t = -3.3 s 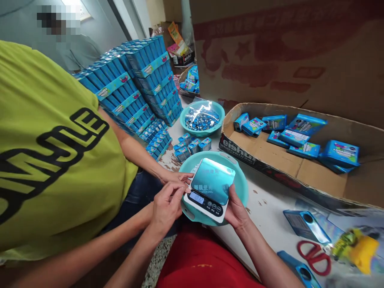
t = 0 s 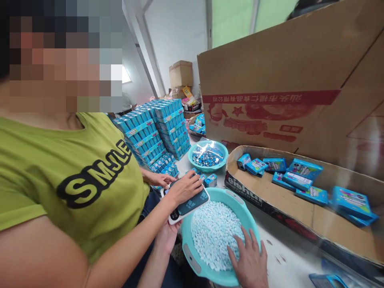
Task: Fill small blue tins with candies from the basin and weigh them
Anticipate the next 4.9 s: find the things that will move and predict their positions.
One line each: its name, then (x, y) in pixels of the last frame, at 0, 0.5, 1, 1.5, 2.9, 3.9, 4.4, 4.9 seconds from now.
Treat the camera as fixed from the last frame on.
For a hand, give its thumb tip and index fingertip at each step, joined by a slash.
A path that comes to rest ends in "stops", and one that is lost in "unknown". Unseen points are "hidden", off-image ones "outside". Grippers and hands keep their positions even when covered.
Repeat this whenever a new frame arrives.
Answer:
left hand: (198, 186)/(201, 188) (199, 189)/(201, 188) (203, 189)/(202, 189) (203, 192)/(201, 192) (201, 191)/(199, 193) (201, 192)/(198, 195) (198, 189)/(198, 191) (199, 193)/(200, 195)

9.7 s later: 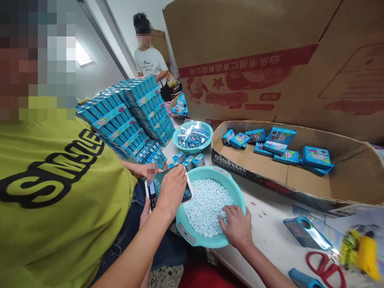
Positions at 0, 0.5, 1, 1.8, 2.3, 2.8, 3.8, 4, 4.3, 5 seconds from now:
white digital scale: hidden (167, 188) (160, 193) (168, 197) (171, 198) (173, 196) (166, 196) (167, 204) (161, 209) (159, 204)
blue protective film: hidden hidden hidden (172, 208) (172, 208) (172, 208) (172, 208) (172, 208) (152, 181) (199, 183)
right hand: (221, 213)/(222, 210) (205, 186)/(204, 183) (176, 172)/(176, 173) (185, 176)/(184, 171) (184, 178)/(180, 178) (183, 189)/(180, 190) (139, 212)/(141, 209) (143, 190)/(151, 184) (155, 173)/(157, 174) (197, 177)/(201, 170)

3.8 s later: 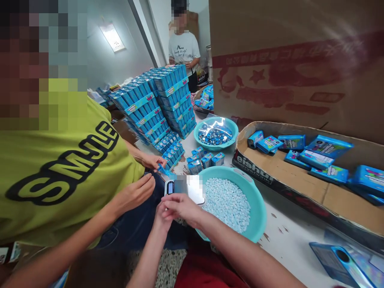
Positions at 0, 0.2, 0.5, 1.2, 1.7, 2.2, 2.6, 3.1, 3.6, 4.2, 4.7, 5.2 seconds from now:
white digital scale: (185, 189) (185, 196) (177, 199) (176, 194) (173, 178) (130, 189) hidden hidden hidden hidden hidden hidden
blue protective film: (166, 173) (166, 173) (174, 173) (218, 183) (237, 225) (234, 226) (254, 229) hidden hidden hidden hidden hidden
small blue tin: outside outside outside outside outside outside outside outside (315, 280) (299, 252) (294, 250) (295, 246)
left hand: (147, 192)/(157, 188) (144, 211)/(154, 207) (137, 204)/(144, 198) (161, 199)/(162, 194) (155, 187)/(160, 181) (223, 230)/(220, 209) (230, 223)/(231, 215) outside (223, 251)/(218, 242) (206, 267)/(206, 270) (222, 229)/(229, 222) (221, 226)/(223, 225)
right hand: (161, 199)/(162, 196) (164, 179)/(171, 175) (175, 165)/(176, 166) (217, 176)/(222, 170) (237, 218)/(241, 228) (235, 218)/(229, 216) (250, 228)/(231, 226) outside outside/(324, 279) (299, 254)/(303, 245) (293, 256)/(304, 251) (296, 250)/(298, 245)

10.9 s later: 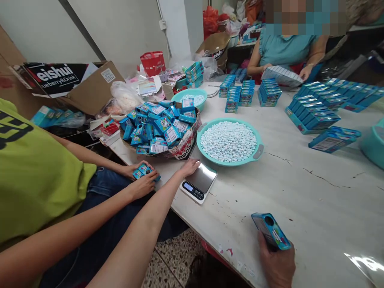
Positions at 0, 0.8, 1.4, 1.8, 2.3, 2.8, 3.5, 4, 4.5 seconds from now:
white digital scale: (199, 182) (201, 189) stops
small blue tin: (271, 231) (270, 230) (270, 232) (271, 231) (271, 231) (224, 183) (203, 183) stops
left hand: (199, 163)/(200, 161) (205, 234)/(204, 222) (205, 226)/(202, 213) (204, 229)/(204, 218) outside/(195, 278) (248, 210)/(249, 223) (157, 178)/(156, 177) unknown
right hand: (259, 230)/(269, 235) (258, 229)/(270, 233) (258, 230)/(270, 232) (258, 231)/(273, 232) (257, 230)/(275, 232) (231, 200)/(231, 197) (229, 215)/(236, 203) (249, 226)/(252, 217) (231, 146)/(232, 143)

